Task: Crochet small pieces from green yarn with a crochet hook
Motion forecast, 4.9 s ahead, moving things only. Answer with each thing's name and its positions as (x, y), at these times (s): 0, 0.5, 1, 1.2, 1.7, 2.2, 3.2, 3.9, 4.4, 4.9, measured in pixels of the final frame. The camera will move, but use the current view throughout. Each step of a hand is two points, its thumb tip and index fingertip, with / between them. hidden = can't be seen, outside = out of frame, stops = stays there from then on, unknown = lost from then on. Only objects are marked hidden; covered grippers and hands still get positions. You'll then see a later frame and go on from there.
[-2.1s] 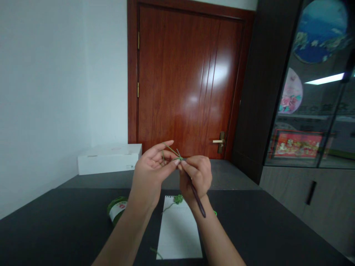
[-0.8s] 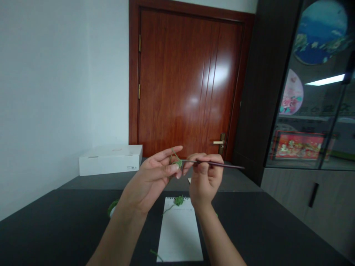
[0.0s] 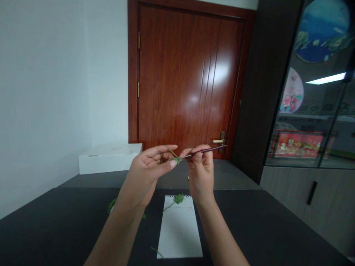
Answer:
dark-handled crochet hook: (202, 151) (198, 185) (193, 184) (197, 177) (192, 154) (205, 184) (201, 153) (201, 157) (201, 155) (213, 162)
left hand: (179, 162)/(176, 147) (179, 162)/(175, 147) (179, 159)/(175, 145) (180, 159)/(173, 144) (180, 161)/(176, 146) (184, 165)/(184, 148) (180, 161)/(175, 147) (182, 160)/(175, 144) (181, 160)/(175, 147) (179, 159)/(174, 147)
right hand: (198, 151)/(196, 154) (181, 167)/(177, 169) (178, 165)/(180, 168) (182, 164)/(179, 165) (188, 149)/(188, 158) (186, 166)/(186, 168) (193, 152)/(192, 154) (192, 153)/(190, 155) (197, 151)/(195, 155) (195, 159)/(194, 160)

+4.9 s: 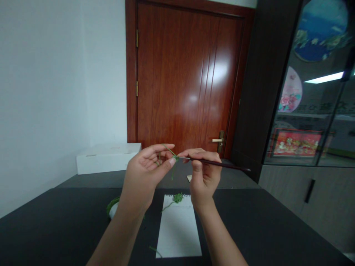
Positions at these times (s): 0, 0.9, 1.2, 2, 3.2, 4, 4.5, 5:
dark-handled crochet hook: (213, 163) (204, 155) (202, 153) (212, 160) (209, 156) (207, 156) (208, 156) (213, 170)
right hand: (195, 159)/(193, 160) (197, 151)/(197, 154) (198, 150)/(197, 154) (195, 157)/(195, 158) (199, 154)/(198, 157) (199, 153)/(198, 156) (198, 155)/(197, 157) (190, 163)/(188, 161)

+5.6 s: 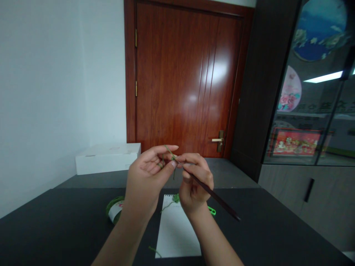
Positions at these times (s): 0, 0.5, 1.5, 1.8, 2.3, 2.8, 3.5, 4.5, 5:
dark-handled crochet hook: (209, 191) (197, 155) (203, 165) (193, 180) (209, 165) (205, 154) (190, 155) (196, 156) (205, 164)
left hand: (179, 162)/(176, 149) (178, 162)/(177, 149) (179, 160)/(170, 138) (180, 160)/(172, 142) (176, 158)/(169, 141) (174, 162)/(176, 147) (177, 161)/(174, 147) (176, 159)/(169, 145) (177, 158)/(167, 142)
right hand: (185, 173)/(183, 170) (199, 153)/(195, 158) (188, 161)/(192, 164) (178, 167)/(183, 172) (191, 161)/(188, 161) (194, 154)/(191, 158) (186, 152)/(187, 159) (194, 151)/(191, 156) (191, 159)/(191, 160)

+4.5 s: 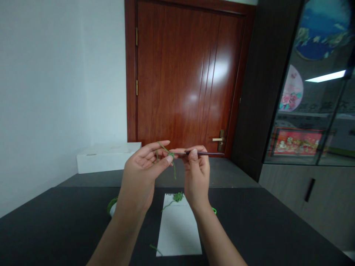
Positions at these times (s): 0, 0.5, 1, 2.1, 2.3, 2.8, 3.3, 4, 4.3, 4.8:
dark-handled crochet hook: (195, 154) (204, 162) (202, 156) (210, 160) (211, 161) (212, 162) (213, 166) (209, 177) (210, 172) (195, 180)
right hand: (193, 149)/(190, 154) (190, 156)/(190, 157) (195, 152)/(193, 155) (194, 157)/(193, 159) (194, 157)/(192, 159) (193, 159)/(191, 160) (190, 161)/(187, 161) (185, 166)/(183, 164) (189, 164)/(187, 164) (178, 164)/(180, 168)

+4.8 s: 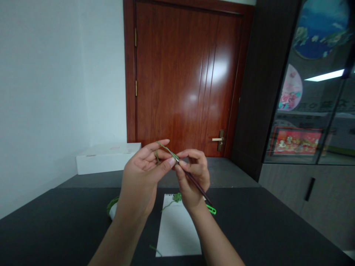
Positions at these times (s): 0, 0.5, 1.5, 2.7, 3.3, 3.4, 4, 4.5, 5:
dark-handled crochet hook: (194, 181) (208, 160) (186, 155) (187, 156) (191, 156) (190, 157) (195, 160) (192, 162) (189, 163)
small green crochet piece with working yarn: (176, 160) (174, 160) (172, 160) (175, 163) (174, 168) (174, 169) (173, 156) stops
left hand: (178, 159)/(168, 141) (176, 159)/(168, 144) (175, 161)/(171, 150) (180, 165)/(173, 138) (176, 170)/(175, 138) (175, 171)/(176, 139) (175, 157)/(163, 134) (177, 162)/(168, 139) (177, 160)/(165, 136)
right hand: (177, 165)/(179, 169) (192, 157)/(188, 160) (181, 152)/(181, 159) (187, 153)/(185, 158) (193, 150)/(190, 159) (192, 150)/(191, 161) (178, 155)/(184, 156) (176, 157)/(183, 157) (176, 159)/(184, 160)

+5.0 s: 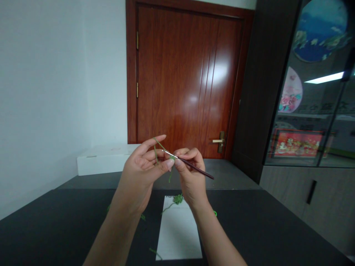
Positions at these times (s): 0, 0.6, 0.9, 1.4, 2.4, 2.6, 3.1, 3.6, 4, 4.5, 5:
dark-handled crochet hook: (189, 164) (185, 154) (185, 155) (197, 161) (191, 156) (189, 158) (194, 155) (207, 154) (205, 189) (198, 185) (202, 152)
small green crochet piece with working yarn: (172, 159) (176, 169) (175, 170) (176, 163) (176, 170) (174, 163) (175, 163) (174, 163) (175, 162) (175, 160) (175, 163)
left hand: (177, 161)/(165, 137) (180, 171)/(168, 134) (179, 171)/(170, 136) (178, 162)/(156, 126) (177, 171)/(175, 140) (178, 165)/(171, 139) (178, 162)/(171, 141) (177, 163)/(171, 142) (178, 162)/(168, 140) (177, 160)/(162, 135) (176, 162)/(166, 135)
right hand: (176, 160)/(184, 161) (186, 152)/(183, 163) (185, 154)/(183, 165) (182, 160)/(186, 163) (191, 151)/(188, 160) (183, 155)/(183, 159) (190, 153)/(188, 156) (197, 154)/(197, 157) (183, 169)/(178, 171) (178, 168)/(179, 171) (194, 150)/(192, 156)

